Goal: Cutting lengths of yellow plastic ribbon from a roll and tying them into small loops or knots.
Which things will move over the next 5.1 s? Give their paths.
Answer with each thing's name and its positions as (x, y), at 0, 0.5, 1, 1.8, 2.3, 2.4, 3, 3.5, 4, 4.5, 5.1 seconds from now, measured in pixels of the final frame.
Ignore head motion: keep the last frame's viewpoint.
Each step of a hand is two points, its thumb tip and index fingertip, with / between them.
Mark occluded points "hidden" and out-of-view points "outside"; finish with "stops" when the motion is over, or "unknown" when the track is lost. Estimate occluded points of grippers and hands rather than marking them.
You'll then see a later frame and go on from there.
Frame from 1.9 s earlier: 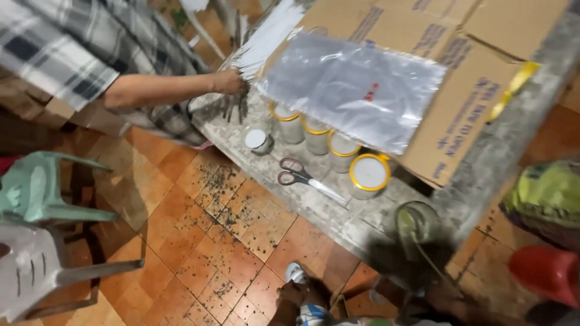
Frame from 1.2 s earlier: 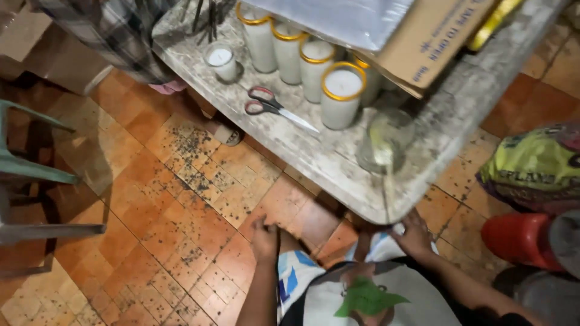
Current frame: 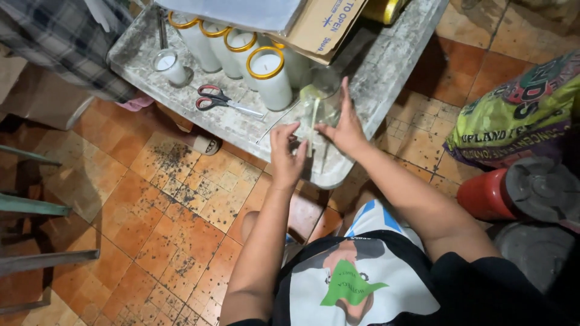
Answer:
clear drinking glass: (321, 100) (337, 95) (365, 69) stops
roll of yellow plastic ribbon: (384, 11) (384, 11) (384, 11) outside outside (441, 4) (361, 155) (307, 154) stops
length of pale yellow ribbon: (314, 122) (336, 111) (357, 86) (358, 79) stops
left hand: (308, 140)/(298, 123) (315, 145)/(315, 136) (314, 145)/(317, 140) (311, 144)/(318, 139) (314, 146)/(320, 140) (313, 145)/(320, 140) (327, 175)/(325, 168) (309, 173)/(301, 166) (314, 171)/(310, 167) (313, 175)/(309, 175) (311, 175)/(308, 169)
right hand: (314, 130)/(347, 79) (331, 133)/(347, 87) (351, 106)/(377, 65) (378, 17)/outside (413, 34)/(437, 0) (423, 52)/(455, 18) (400, 176)/(401, 154) (325, 180)/(327, 145) (329, 174)/(325, 141) (328, 172)/(326, 141) (326, 177)/(324, 142)

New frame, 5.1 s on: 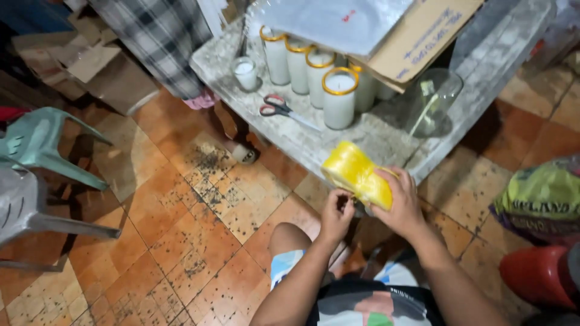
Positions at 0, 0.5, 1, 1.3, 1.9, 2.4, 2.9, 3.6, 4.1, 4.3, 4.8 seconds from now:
roll of yellow plastic ribbon: (359, 176) (360, 175) (360, 177) (359, 175) (360, 174) (381, 199) (382, 148) stops
left hand: (352, 200)/(350, 194) (353, 201)/(352, 194) (351, 202)/(351, 196) (351, 201)/(350, 194) (349, 198)/(349, 194) (268, 173)/(271, 177) (227, 182)/(223, 173) (358, 176)/(356, 168) (360, 163)/(360, 162) (394, 122)/(392, 119) (409, 131)/(406, 129)
right hand: (370, 204)/(377, 169) (369, 205)/(376, 169) (371, 204)/(379, 171) (370, 204)/(378, 170) (372, 205)/(381, 169) (406, 225)/(397, 185) (389, 181)/(399, 145) (360, 177)/(360, 172) (414, 161)/(405, 161) (408, 170)/(398, 168) (403, 176)/(394, 172)

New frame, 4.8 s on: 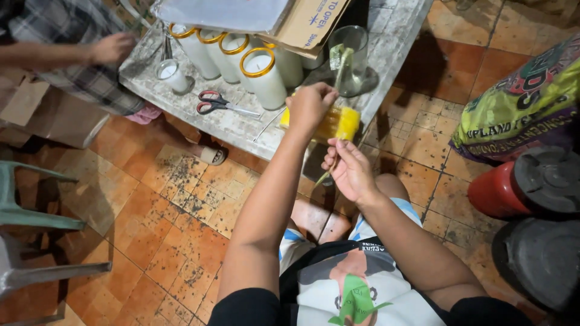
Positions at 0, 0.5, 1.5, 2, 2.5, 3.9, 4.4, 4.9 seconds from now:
length of pale yellow ribbon: (341, 71) (247, 194) (246, 197) (252, 192) (243, 190) (262, 204) (289, 212) (300, 216)
left hand: (335, 96)/(334, 95) (268, 197)/(271, 178) (286, 178)/(279, 172) (281, 173)/(275, 167) (276, 174)/(257, 152) (271, 188)/(269, 183) (307, 237)/(308, 239) (316, 262)/(317, 265)
right hand: (340, 141)/(331, 140) (362, 123)/(354, 118) (293, 161)/(288, 159) (291, 160)/(287, 160) (280, 166)/(276, 162) (289, 205)/(274, 209) (307, 199)/(297, 205) (312, 182)/(304, 184)

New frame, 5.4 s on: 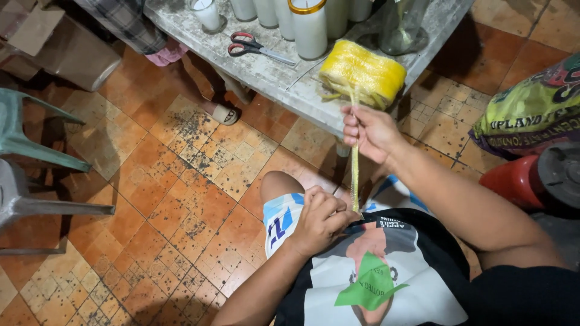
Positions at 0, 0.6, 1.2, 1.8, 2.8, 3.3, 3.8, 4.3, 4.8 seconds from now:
scissors with red and black handles: (258, 49) (258, 49) (258, 49) (257, 55) (343, 136) (363, 125) (357, 120) (355, 120) (353, 123)
length of pale yellow ribbon: (355, 158) (367, 162) (414, 167) (429, 155) (403, 163) (396, 147) (375, 138) (371, 134) (369, 134)
left hand: (356, 214)/(354, 216) (371, 213)/(366, 215) (269, 80)/(270, 74) (238, 59)/(247, 51) (333, 169)/(327, 162) (345, 158)/(347, 143) (358, 159)/(357, 150) (354, 165)/(361, 154) (353, 162)/(357, 142)
right hand: (355, 108)/(345, 109) (360, 94)/(347, 97) (390, 101)/(380, 112) (415, 96)/(398, 105) (385, 103)/(371, 110) (383, 110)/(372, 121) (374, 105)/(364, 119) (369, 105)/(358, 123) (366, 113)/(358, 126)

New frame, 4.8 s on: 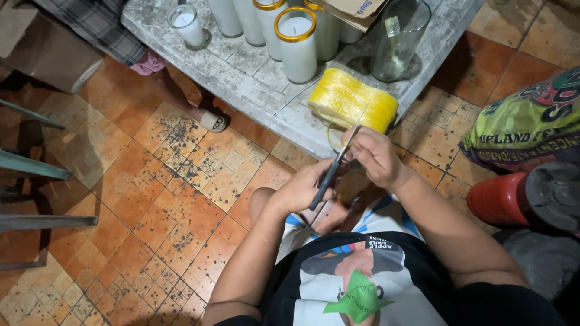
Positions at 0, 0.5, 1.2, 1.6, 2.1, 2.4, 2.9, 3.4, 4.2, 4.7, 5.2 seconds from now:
roll of yellow plastic ribbon: (353, 101) (353, 101) (353, 101) (353, 101) (353, 101) (353, 101) (349, 104) (352, 113) (347, 100) (352, 103) (352, 103)
scissors with red and black handles: (338, 159) (337, 158) (239, 82) (243, 71) (242, 82) stops
length of pale yellow ribbon: (355, 168) (359, 173) (372, 189) (362, 191) (358, 190) (377, 179) (410, 128) (412, 126) (381, 144) (385, 195) (342, 209)
left hand: (339, 194)/(344, 171) (338, 189)/(343, 167) (238, 95)/(221, 92) (251, 93)/(251, 91) (347, 134)/(350, 125) (299, 117)/(307, 118) (227, 113)/(231, 111) (81, 133)/(86, 131) (144, 303)/(131, 317) (311, 197)/(320, 191) (335, 177)/(332, 168)
right hand: (352, 146)/(345, 157) (354, 142)/(344, 155) (373, 135)/(360, 148) (368, 131)/(355, 144) (364, 138)/(351, 150) (371, 123)/(364, 136) (350, 95)/(350, 93) (356, 97)/(354, 99) (357, 79)/(350, 91) (402, 136)/(383, 150) (344, 159)/(331, 167)

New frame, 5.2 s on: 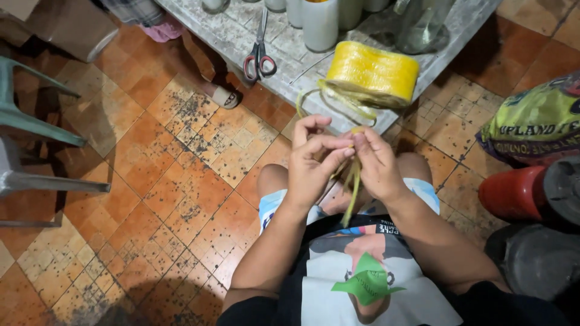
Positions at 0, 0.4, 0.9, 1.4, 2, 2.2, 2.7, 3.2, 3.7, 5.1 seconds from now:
length of pale yellow ribbon: (353, 181) (351, 183) (351, 179) (336, 163) (326, 152) (321, 157) (338, 170) (322, 190) (307, 203) (353, 166)
left hand: (350, 147)/(347, 137) (342, 144)/(337, 138) (338, 150)/(330, 140) (335, 156)/(334, 147) (318, 153)/(315, 154) (309, 150)/(306, 150) (331, 204)/(328, 208) (312, 240)/(305, 244) (291, 257)/(289, 259) (296, 168)/(300, 158)
right hand: (359, 131)/(345, 140) (350, 139)/(337, 149) (341, 150)/(328, 155) (338, 157)/(330, 163) (329, 161)/(324, 144) (347, 161)/(333, 162) (335, 168)/(329, 171) (326, 163)/(320, 164) (315, 158)/(308, 160) (396, 173)/(400, 192)

